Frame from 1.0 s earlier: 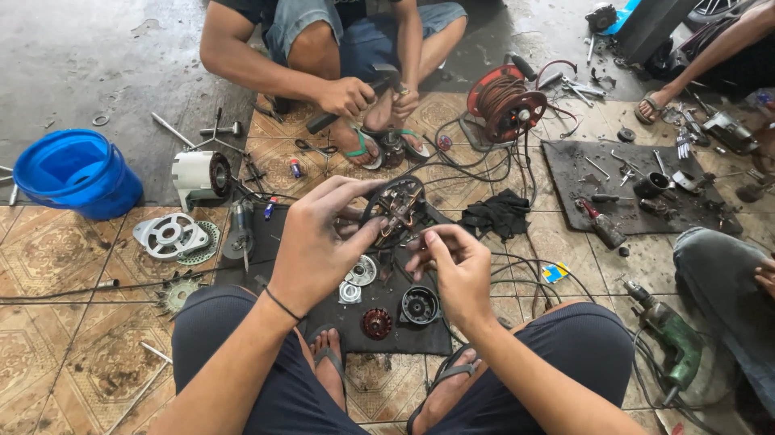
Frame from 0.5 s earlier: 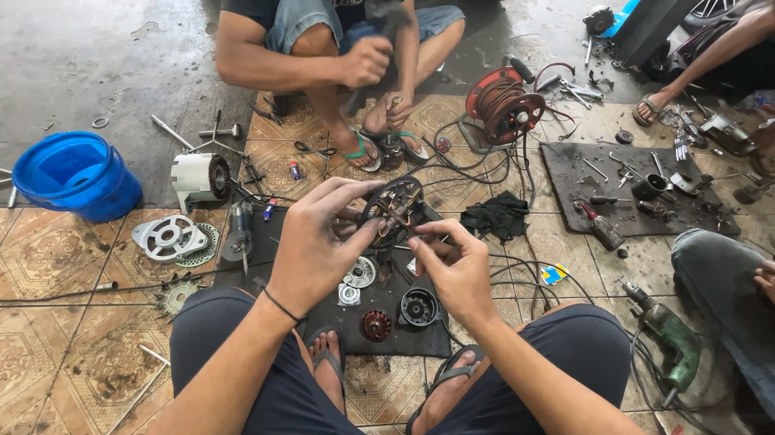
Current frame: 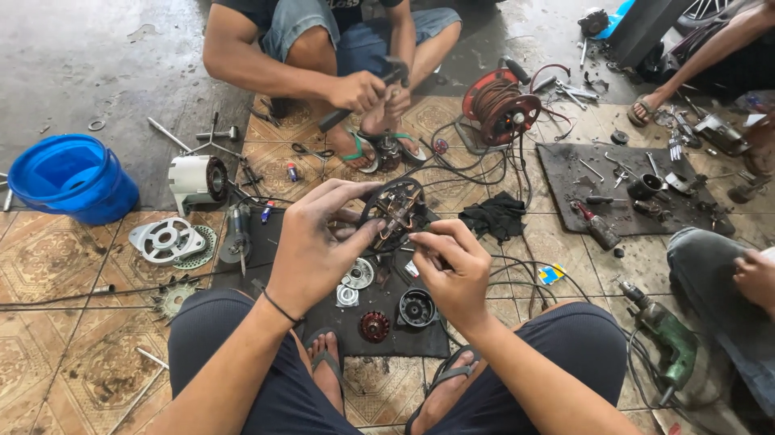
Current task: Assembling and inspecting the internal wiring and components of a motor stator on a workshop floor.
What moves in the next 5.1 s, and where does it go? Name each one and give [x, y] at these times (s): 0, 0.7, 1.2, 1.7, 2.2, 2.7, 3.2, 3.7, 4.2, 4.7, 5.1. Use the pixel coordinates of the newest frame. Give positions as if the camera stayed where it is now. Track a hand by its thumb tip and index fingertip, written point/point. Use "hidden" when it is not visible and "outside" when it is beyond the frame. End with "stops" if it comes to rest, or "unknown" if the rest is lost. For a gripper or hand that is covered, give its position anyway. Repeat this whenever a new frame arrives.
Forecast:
round black motor brush holder assembly: [395, 214] [389, 216] [390, 221] [391, 225] [396, 227] [399, 229] [397, 226] [407, 222] [405, 229] stops
left hand: [382, 225]/[381, 187] [373, 221]/[374, 183] [375, 228]/[377, 189] [376, 229]/[379, 193] [379, 232]/[381, 194] [384, 237]/[387, 196] [385, 236]/[384, 195] [393, 238]/[396, 198] [390, 237]/[391, 198] [377, 227]/[380, 189] [381, 235]/[382, 198]
right hand: [421, 239]/[410, 233] [420, 248]/[409, 232] [431, 241]/[414, 237] [412, 258]/[412, 240] [409, 254]/[408, 245] [402, 256]/[405, 247] [431, 246]/[425, 241] [431, 245]/[426, 242] [441, 229]/[439, 226] [437, 256]/[441, 229] [423, 257]/[420, 246]

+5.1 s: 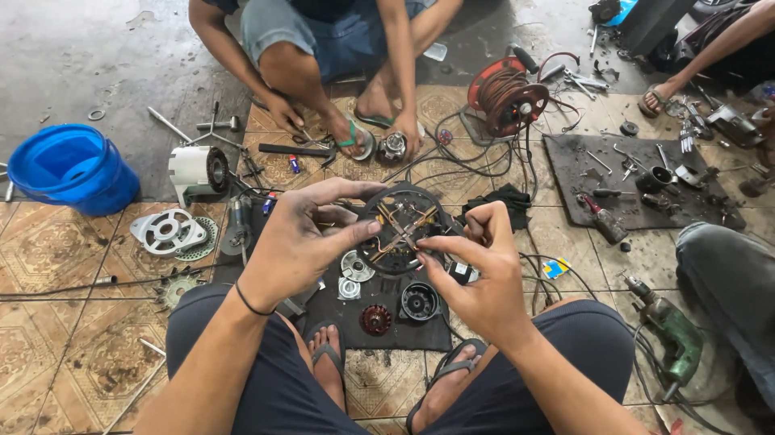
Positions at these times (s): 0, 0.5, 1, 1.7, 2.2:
round black motor brush holder assembly: [404, 230] [401, 230] [405, 231] [415, 239] [429, 231]
left hand: [381, 230]/[381, 192] [377, 227]/[379, 192] [379, 232]/[381, 196] [387, 242]/[394, 196] [390, 225]/[406, 186]
right hand: [425, 252]/[422, 242] [438, 241]/[423, 240] [420, 250]/[419, 243] [454, 241]/[443, 249] [470, 233]/[459, 237]

